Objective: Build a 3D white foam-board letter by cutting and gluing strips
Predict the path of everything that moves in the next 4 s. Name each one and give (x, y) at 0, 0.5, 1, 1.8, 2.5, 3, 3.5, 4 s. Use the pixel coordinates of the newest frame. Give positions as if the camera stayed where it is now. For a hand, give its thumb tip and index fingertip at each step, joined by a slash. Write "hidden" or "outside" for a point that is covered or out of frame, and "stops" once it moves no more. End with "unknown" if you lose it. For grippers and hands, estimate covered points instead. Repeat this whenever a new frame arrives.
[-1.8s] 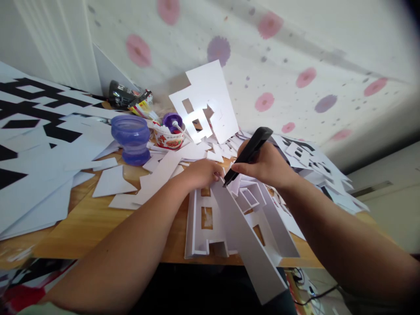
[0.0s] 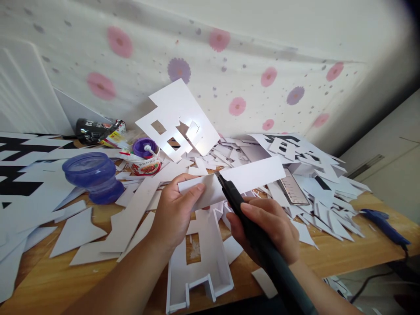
black utility knife: (262, 245) (248, 258) (309, 234) (250, 201) (235, 207) (230, 217) (290, 258) (255, 247)
long white foam-board strip: (233, 181) (222, 177) (215, 177) (213, 200) (209, 205) (209, 203) (225, 176) (226, 177)
left hand: (207, 183)/(201, 181) (196, 180)/(187, 179) (194, 175)/(185, 173) (193, 182)/(205, 167) (216, 202)/(227, 196) (216, 215)/(223, 212) (215, 202)/(208, 174) (212, 198)/(205, 180)
right hand: (233, 215)/(241, 207) (231, 234)/(230, 231) (260, 203)/(284, 177) (220, 192)/(218, 168) (218, 210)/(213, 177) (222, 206)/(211, 211) (246, 252)/(236, 205) (224, 216)/(218, 200)

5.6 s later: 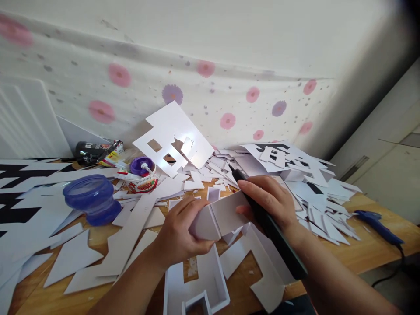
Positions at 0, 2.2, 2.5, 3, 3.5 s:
black utility knife: (269, 223) hidden (310, 206) stops
long white foam-board strip: (224, 216) (203, 210) (206, 214) (212, 208) (217, 215)
left hand: (212, 232)/(211, 205) (211, 217)/(209, 191) (214, 221)/(214, 196) (206, 218)/(202, 191) (206, 206)/(209, 203)
right hand: (238, 207)/(237, 184) (274, 199)/(269, 187) (230, 232)/(212, 188) (225, 208)/(222, 187) (231, 206)/(233, 211)

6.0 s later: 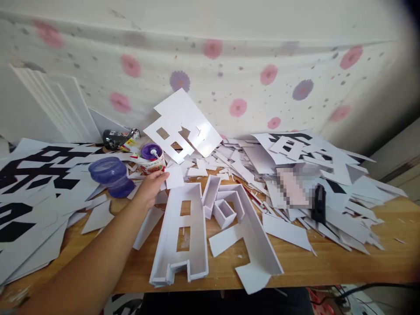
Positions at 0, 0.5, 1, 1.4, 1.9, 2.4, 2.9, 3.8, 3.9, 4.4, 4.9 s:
blue hot glue gun: hidden (296, 166) (255, 170) (250, 186) (250, 188) (250, 189) (249, 190) stops
small white foam-board piece: (174, 178) (182, 181) (191, 186) (199, 190) (202, 192) (201, 191) (200, 189) (199, 191) (199, 191) (197, 189) (196, 188)

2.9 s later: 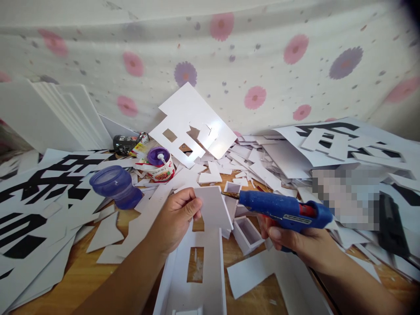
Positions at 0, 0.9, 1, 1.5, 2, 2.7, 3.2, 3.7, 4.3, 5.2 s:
blue hot glue gun: (286, 212) (287, 214) (287, 214) (287, 216) (286, 218) (289, 217) (286, 219) (286, 221) (284, 222) (284, 225)
small white foam-board piece: (213, 208) (212, 211) (212, 211) (210, 207) (209, 206) (212, 211) (208, 206) (206, 203) (201, 199) (196, 193)
left hand: (203, 198)/(197, 211) (202, 198)/(195, 213) (203, 199)/(195, 213) (200, 196)/(193, 208) (199, 196)/(194, 208) (202, 199)/(197, 211) (198, 196)/(194, 208) (194, 194)/(191, 206) (190, 191)/(187, 201) (185, 187)/(186, 186)
right hand: (268, 231)/(273, 240) (268, 233)/(266, 237) (268, 232)/(267, 237) (268, 235)/(265, 239) (266, 238)/(261, 234) (267, 234)/(265, 237) (266, 235)/(266, 237) (265, 237)/(267, 240) (264, 239)/(264, 238) (266, 242)/(260, 233)

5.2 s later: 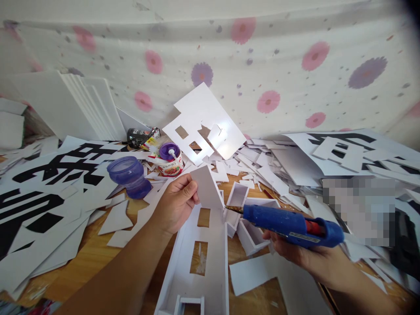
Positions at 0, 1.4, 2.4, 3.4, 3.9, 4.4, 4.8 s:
blue hot glue gun: (293, 227) (300, 193) (296, 194) (295, 194) stops
small white foam-board piece: (207, 188) (198, 211) stops
left hand: (198, 181)/(197, 180) (198, 205)/(189, 212) (198, 202)/(189, 211) (198, 200)/(190, 207) (198, 209)/(196, 202) (195, 208)/(194, 209) (195, 208)/(194, 209)
right hand: (273, 242)/(267, 233) (277, 204)/(277, 203) (275, 206)/(275, 205) stops

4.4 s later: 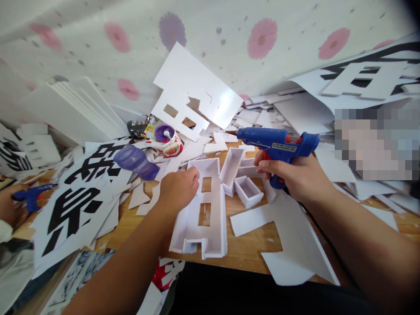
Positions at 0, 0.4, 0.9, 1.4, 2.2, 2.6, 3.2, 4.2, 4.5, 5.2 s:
small white foam-board piece: hidden hidden hidden hidden hidden (184, 164) (199, 168) (204, 181) (205, 182) (189, 155)
left hand: (192, 178)/(194, 180) (193, 178)/(194, 180) (195, 178)/(195, 180) (194, 180)/(196, 181) (192, 175)/(192, 169) (184, 166)/(187, 165) (192, 170)/(195, 170) (204, 189)/(205, 189) (205, 190)/(207, 190) (182, 162)/(180, 153)

